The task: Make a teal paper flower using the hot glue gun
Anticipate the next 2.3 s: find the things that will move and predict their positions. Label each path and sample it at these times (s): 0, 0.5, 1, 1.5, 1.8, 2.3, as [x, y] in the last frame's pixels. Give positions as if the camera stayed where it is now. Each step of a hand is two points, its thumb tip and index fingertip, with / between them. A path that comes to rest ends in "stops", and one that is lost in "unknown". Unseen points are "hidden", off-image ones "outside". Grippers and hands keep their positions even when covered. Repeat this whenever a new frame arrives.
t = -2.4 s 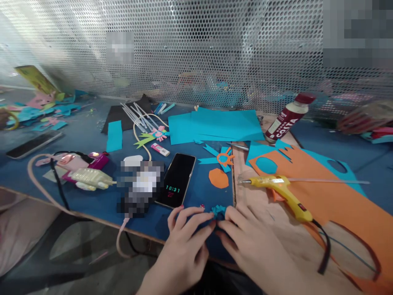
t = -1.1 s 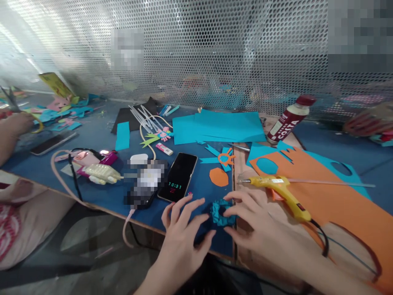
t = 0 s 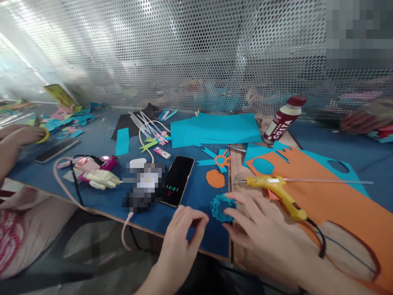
left hand: [203, 219]/[207, 223] [204, 218]/[205, 235] [150, 251]/[144, 213] [213, 214]/[213, 215] [213, 214]/[215, 216] [217, 219]/[218, 219]
right hand: [231, 219]/[228, 217] [229, 216]/[226, 213] [236, 218]/[228, 222] [234, 217]/[229, 208] [234, 213]/[228, 209] [235, 211]/[230, 219]

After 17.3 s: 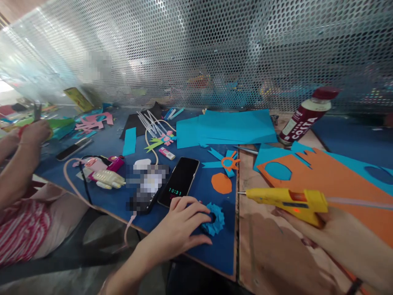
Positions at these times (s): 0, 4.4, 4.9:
left hand: [211, 240]/[211, 223] [224, 231]/[223, 213] [225, 233]/[222, 216]

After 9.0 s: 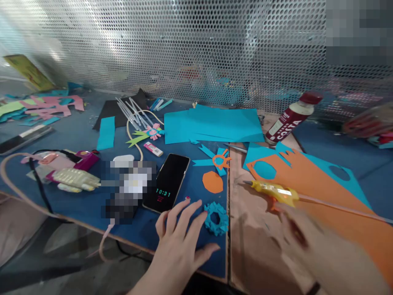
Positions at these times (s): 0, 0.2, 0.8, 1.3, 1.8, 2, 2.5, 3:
teal paper flower: [216, 219] [216, 219] [216, 219] [216, 219] [216, 220] [214, 220] [222, 231] [223, 214]
left hand: [216, 240]/[208, 215] [215, 239]/[207, 215] [217, 238]/[208, 216] [212, 227]/[212, 215] [206, 228]/[211, 213] [204, 231]/[209, 212] [218, 244]/[224, 215] [228, 220]/[222, 209]

